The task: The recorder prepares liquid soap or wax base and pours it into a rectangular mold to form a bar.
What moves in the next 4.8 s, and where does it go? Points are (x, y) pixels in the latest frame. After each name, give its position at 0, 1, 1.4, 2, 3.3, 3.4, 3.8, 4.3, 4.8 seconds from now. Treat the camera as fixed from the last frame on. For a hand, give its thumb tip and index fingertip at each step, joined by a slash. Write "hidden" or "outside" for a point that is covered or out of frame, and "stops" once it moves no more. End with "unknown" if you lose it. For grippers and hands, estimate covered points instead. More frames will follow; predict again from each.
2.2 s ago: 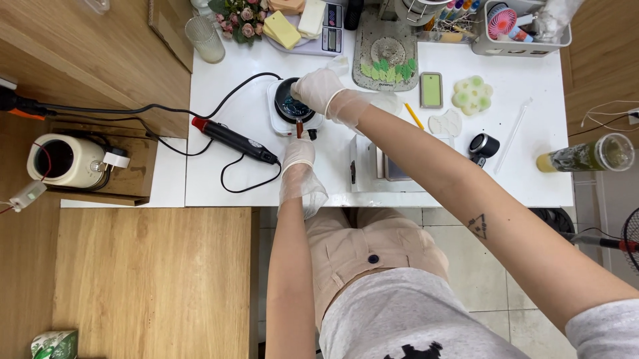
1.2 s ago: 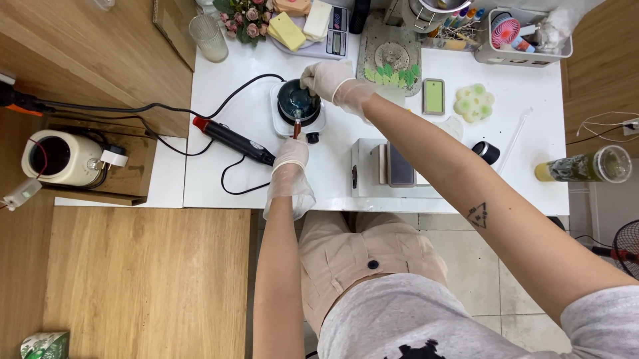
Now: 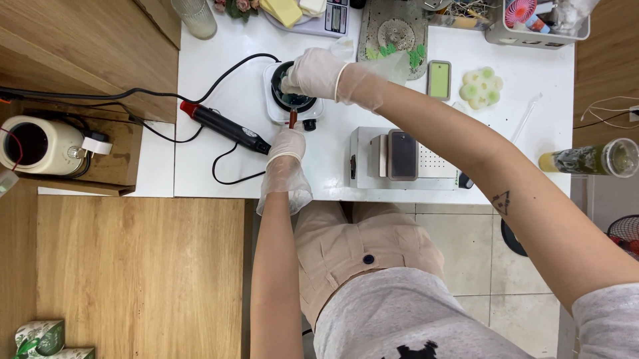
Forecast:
small melting pot with wooden handle: (294, 87) (295, 88) (294, 86) (294, 86) (293, 84) (295, 83) (295, 82) (296, 71) (310, 55)
right hand: (292, 89)/(294, 87) (312, 80)/(318, 77) (307, 83)/(303, 80) (301, 95)/(299, 90) (304, 78)/(305, 78) (305, 78)/(306, 77) (303, 81)/(303, 78) (306, 67)/(308, 58) (368, 44)/(376, 60)

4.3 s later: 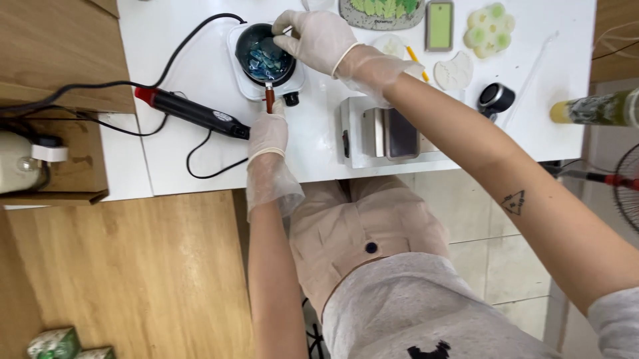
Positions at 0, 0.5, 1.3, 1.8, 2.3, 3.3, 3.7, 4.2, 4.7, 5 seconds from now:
rectangular silicone mold with dark purple wax: (401, 133) (401, 133) (401, 133) (401, 133) (401, 133) (401, 133) (401, 133) (401, 133) (390, 140) (390, 145)
left hand: (277, 99)/(273, 120) (275, 100)/(279, 121) (250, 116)/(228, 125) (274, 154)/(263, 150) (275, 156)/(263, 153) (426, 184)/(403, 155) (460, 190)/(437, 159) (533, 237)/(504, 207) (370, 142)/(354, 128) (367, 131)/(370, 132)
right hand: (279, 41)/(281, 28) (351, 9)/(363, 27) (468, 136)/(469, 115) (394, 167)/(406, 126) (397, 165)/(408, 124) (528, 145)/(487, 121) (546, 148)/(481, 113) (551, 129)/(514, 108) (428, 136)/(410, 122) (425, 130)/(407, 120)

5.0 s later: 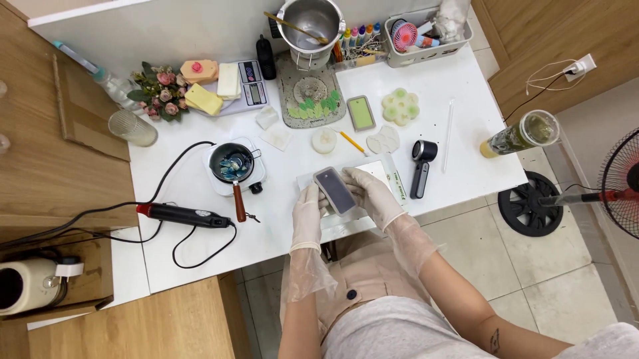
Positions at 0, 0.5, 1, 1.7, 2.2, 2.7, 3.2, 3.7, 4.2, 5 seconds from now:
rectangular silicone mold with dark purple wax: (334, 190) (261, 177) outside outside outside outside outside (242, 211) (250, 191) (258, 206)
left hand: (314, 184)/(322, 185) (218, 169)/(250, 138) outside outside outside outside outside (203, 187)/(243, 154) (211, 181)/(230, 164) (220, 188)/(237, 170)
right hand: (356, 172)/(346, 170) (335, 130)/(299, 117) (324, 138)/(302, 122) (323, 127)/(307, 110) (325, 133)/(308, 114) (340, 129)/(322, 114) (338, 114)/(321, 101) (288, 149)/(258, 148) (274, 155)/(261, 151) (283, 164)/(267, 165)

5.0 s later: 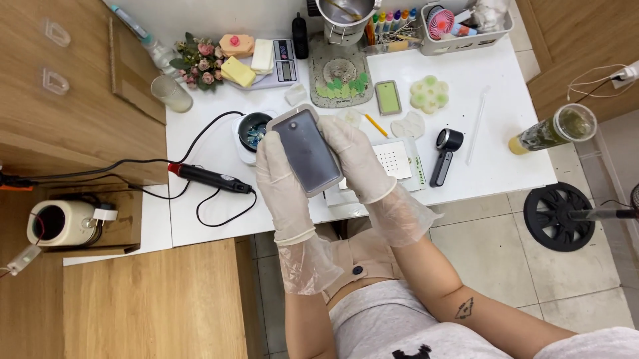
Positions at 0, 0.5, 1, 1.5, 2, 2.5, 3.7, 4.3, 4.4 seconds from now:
rectangular silicone mold with dark purple wax: (306, 151) (307, 156) (310, 154) (312, 155) (309, 152) (289, 156) (264, 165) (261, 158) (245, 153)
left hand: (267, 139)/(283, 127) (263, 146)/(281, 133) (266, 143)/(282, 128) (263, 144)/(282, 124) (289, 144)/(288, 125) (254, 142)/(285, 123) (223, 157)/(261, 127) (222, 158)/(247, 126) (210, 159)/(225, 125)
right hand: (325, 125)/(309, 127) (337, 128)/(328, 137) (338, 122)/(319, 123) (342, 119)/(324, 120) (334, 126)/(315, 121) (328, 117)/(324, 95) (351, 102)/(335, 94) stops

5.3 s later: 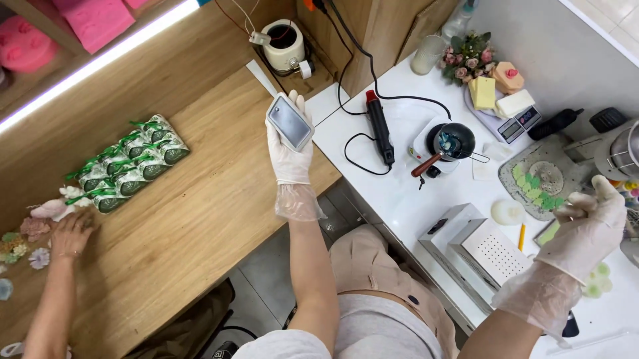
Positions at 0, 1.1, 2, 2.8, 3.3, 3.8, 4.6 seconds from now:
rectangular silicone mold with dark purple wax: (290, 123) (301, 118) (430, 142) (571, 271) outside outside (633, 312)
left hand: (94, 216)/(87, 197) (204, 153)/(220, 141) (406, 111)/(449, 119) (551, 234)/(548, 261) (507, 226)/(497, 237) (471, 211)/(466, 229) (459, 207)/(455, 225)
right hand: (605, 194)/(599, 182) (595, 195)/(582, 182) (520, 178)/(513, 163) (554, 283)/(535, 261) (626, 332)/(608, 294) outside/(637, 322) (609, 327)/(591, 301)

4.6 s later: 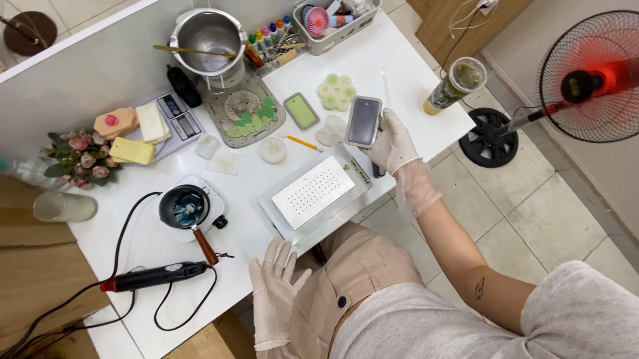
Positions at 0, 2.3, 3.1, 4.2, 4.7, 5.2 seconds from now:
rectangular silicone mold with dark purple wax: (363, 122) (234, 89) stops
left hand: (248, 260)/(276, 240) outside/(146, 292) (500, 262)/(449, 227) (202, 256)/(218, 247) (181, 302)/(196, 291) (180, 300)/(195, 291)
right hand: (386, 109)/(365, 108) (417, 63)/(360, 25) (430, 238)/(415, 219) (218, 162)/(227, 149) (304, 138)/(301, 109) (294, 135)/(293, 107)

